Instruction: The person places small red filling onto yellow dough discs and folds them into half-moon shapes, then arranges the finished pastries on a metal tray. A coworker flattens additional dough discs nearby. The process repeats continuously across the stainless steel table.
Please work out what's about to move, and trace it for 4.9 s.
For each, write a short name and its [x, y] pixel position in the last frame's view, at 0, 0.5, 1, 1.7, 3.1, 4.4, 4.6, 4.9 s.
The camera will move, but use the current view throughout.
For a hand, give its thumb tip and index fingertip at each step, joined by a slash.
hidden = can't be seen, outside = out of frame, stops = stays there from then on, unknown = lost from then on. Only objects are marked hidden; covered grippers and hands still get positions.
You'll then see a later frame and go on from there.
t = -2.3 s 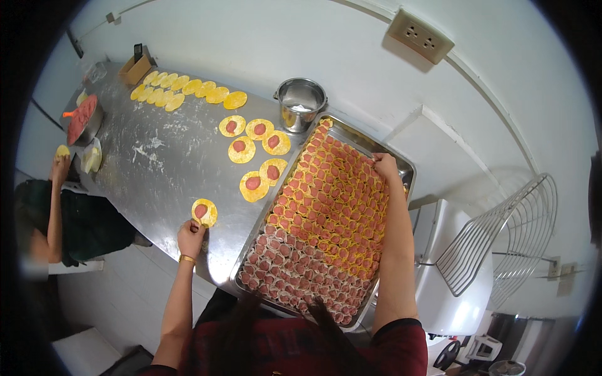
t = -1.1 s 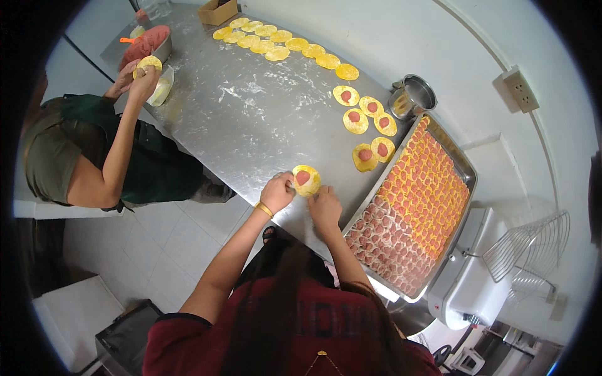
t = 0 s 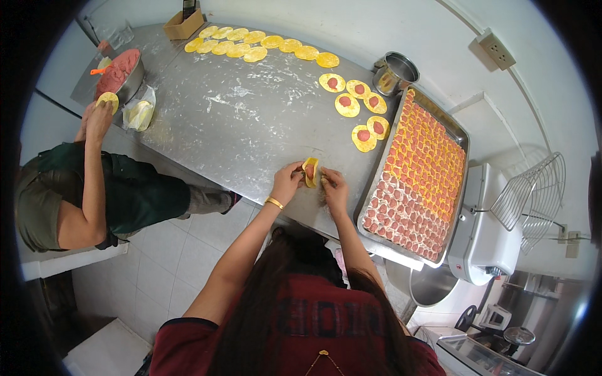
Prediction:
yellow dough disc with red filling: [310, 172] [315, 172] [325, 185] [327, 198] [325, 193] [329, 190] stops
left hand: [301, 174]/[303, 164] [306, 174]/[307, 171] [318, 190]/[317, 183] [321, 201]/[318, 193] [323, 200]/[321, 193] [324, 192]/[325, 184] [323, 194]/[323, 185] [318, 182]/[319, 176]
right hand: [322, 180]/[323, 168] [323, 176]/[325, 169] [332, 191]/[333, 180] [335, 200]/[331, 190] [331, 196]/[327, 188] [331, 197]/[333, 182] stops

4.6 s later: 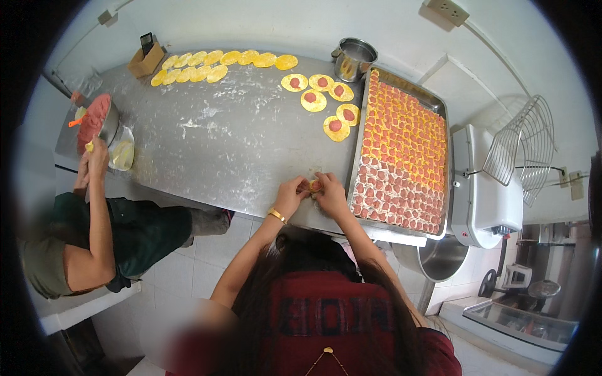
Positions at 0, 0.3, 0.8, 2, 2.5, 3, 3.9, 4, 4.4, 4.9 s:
yellow dough disc with red filling: [315, 186] [314, 186] [429, 123] [415, 105] [416, 106] hidden hidden hidden hidden hidden
yellow dough disc with red filling: [336, 127] [336, 127] [337, 127] [323, 146] [325, 146] [321, 151] [308, 181] [307, 181] [310, 181] [313, 181]
left hand: [309, 192]/[307, 183] [301, 181]/[301, 175] [321, 144]/[312, 141] [306, 167]/[300, 169] [306, 166]/[302, 168] [304, 158]/[301, 158] [292, 184]/[298, 175] [295, 185]/[300, 175] [300, 184]/[300, 179] [304, 189]/[302, 182]
right hand: [317, 191]/[316, 175] [319, 190]/[313, 179] [429, 130]/[430, 120] [418, 106]/[412, 106] [419, 106]/[412, 105] [415, 104]/[410, 99] [320, 185]/[316, 179] [317, 187]/[314, 179] [317, 186]/[317, 179] [319, 186]/[320, 177]

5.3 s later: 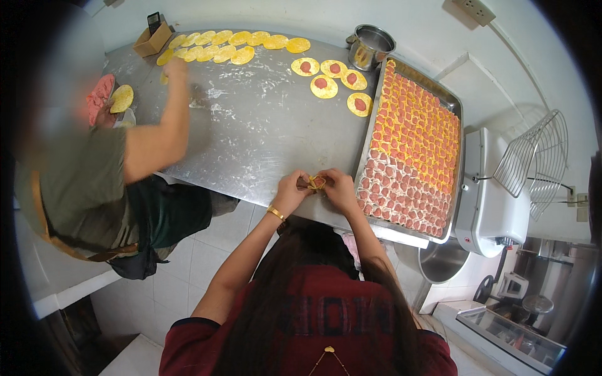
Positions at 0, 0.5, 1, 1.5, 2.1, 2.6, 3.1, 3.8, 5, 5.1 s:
yellow dough disc with red filling: [317, 181] [319, 188] [318, 187] [321, 185] [325, 185] [327, 181] [326, 181] [444, 123] [433, 106] [433, 106]
yellow dough disc with red filling: [305, 67] [305, 67] [305, 67] [305, 67] [305, 67] [305, 67] [305, 67] [294, 132] [297, 163] [297, 163]
left hand: [312, 187]/[308, 181] [316, 192]/[312, 183] [319, 193]/[310, 186] [318, 190]/[315, 183] [318, 189]/[320, 179] [320, 185]/[319, 176] [313, 181]/[311, 173] [288, 145]/[283, 146] [282, 181]/[278, 182] [281, 181]/[277, 182]
right hand: [323, 183]/[320, 173] [324, 187]/[321, 179] [323, 191]/[318, 179] [325, 185]/[322, 179] [329, 189]/[327, 179] [331, 180]/[329, 172] [331, 187]/[330, 170] [443, 125]/[447, 118] [436, 108]/[430, 106] [436, 108]/[430, 107]

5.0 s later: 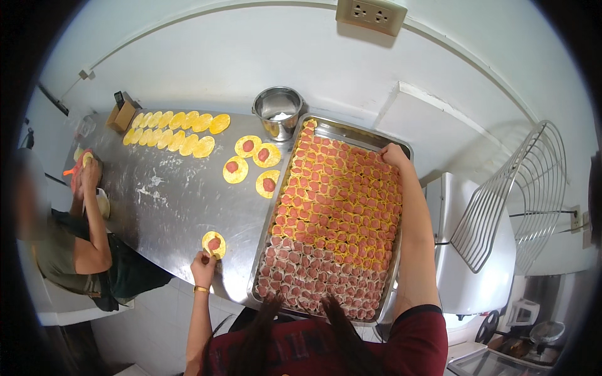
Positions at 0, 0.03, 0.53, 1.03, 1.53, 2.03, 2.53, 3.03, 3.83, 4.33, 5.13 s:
yellow dough disc with red filling: [214, 244] [214, 245] [211, 243] [214, 241] [221, 256] [216, 260] [213, 256] [218, 269] [221, 273] [224, 267] [226, 262]
left hand: [212, 256]/[209, 258] [211, 257]/[208, 258] [206, 247]/[206, 246] [210, 234]/[217, 229] [219, 248]/[225, 244] [224, 253]/[227, 248] [215, 255]/[217, 246] [232, 265]/[228, 256] [240, 271]/[234, 261] [242, 265]/[236, 258] [242, 263]/[238, 256]
right hand: [384, 157]/[379, 156] [385, 157]/[379, 156] [386, 152]/[382, 145] [275, 213]/[275, 204] [245, 248]/[245, 246] [236, 257]/[237, 250] [239, 256]/[241, 246] [242, 264]/[239, 253] [246, 266]/[241, 260] [244, 264]/[241, 258] [248, 261]/[243, 249]

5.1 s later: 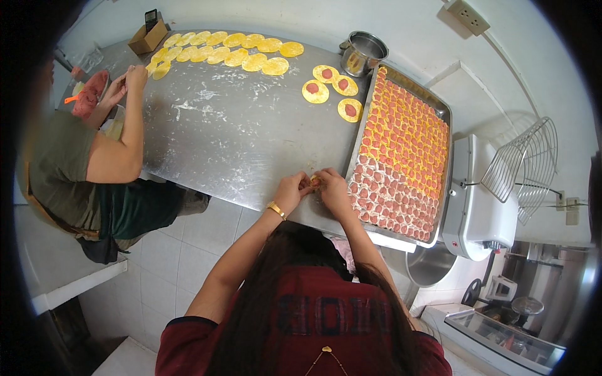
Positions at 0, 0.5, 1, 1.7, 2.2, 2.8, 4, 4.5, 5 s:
yellow dough disc with red filling: [314, 180] [312, 177] [324, 176] [435, 111] [429, 115] [429, 114] hidden hidden hidden
yellow dough disc with red filling: [315, 91] [315, 91] [315, 91] [312, 107] [310, 126] [309, 135] [298, 179] [298, 185] [303, 174]
left hand: [311, 188]/[307, 182] [310, 181]/[310, 172] [296, 139]/[292, 134] [289, 123]/[282, 125] [285, 145]/[279, 146] [279, 148]/[277, 148] [282, 177]/[289, 171] [291, 180]/[292, 175] [291, 180]/[290, 173]
right hand: [321, 186]/[317, 172] [319, 180]/[315, 169] [329, 179]/[326, 167] [435, 115]/[435, 107] [429, 117]/[425, 113] [431, 116]/[425, 111] [309, 176]/[307, 173] [307, 184]/[306, 177] [313, 180]/[313, 170]

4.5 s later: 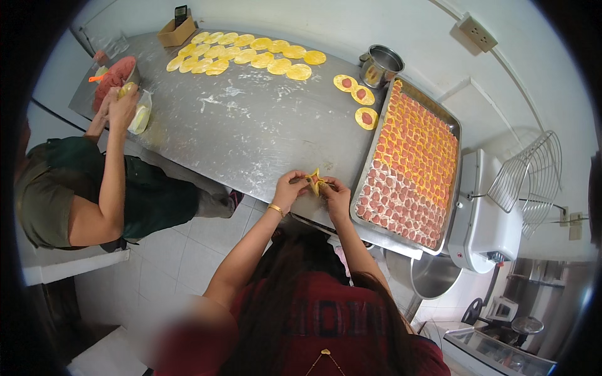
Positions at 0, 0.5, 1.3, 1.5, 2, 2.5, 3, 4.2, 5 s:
yellow dough disc with red filling: [315, 182] [321, 171] [323, 191] [322, 191] [321, 195] [323, 194] [326, 192] [332, 187] [431, 155]
left hand: [307, 180]/[308, 176] [308, 178]/[307, 172] [318, 198]/[315, 186] [319, 200]/[318, 186] [318, 200]/[314, 192] [321, 198]/[315, 192] [323, 198]/[321, 188] [326, 192]/[324, 184] [345, 133]/[339, 128]
right hand: [321, 184]/[321, 178] [328, 180]/[329, 172] [329, 193]/[327, 188] [327, 192]/[325, 189] [327, 194]/[324, 189] [329, 196]/[325, 189] [331, 199]/[328, 187] [335, 193]/[332, 181] [422, 161]/[426, 150]

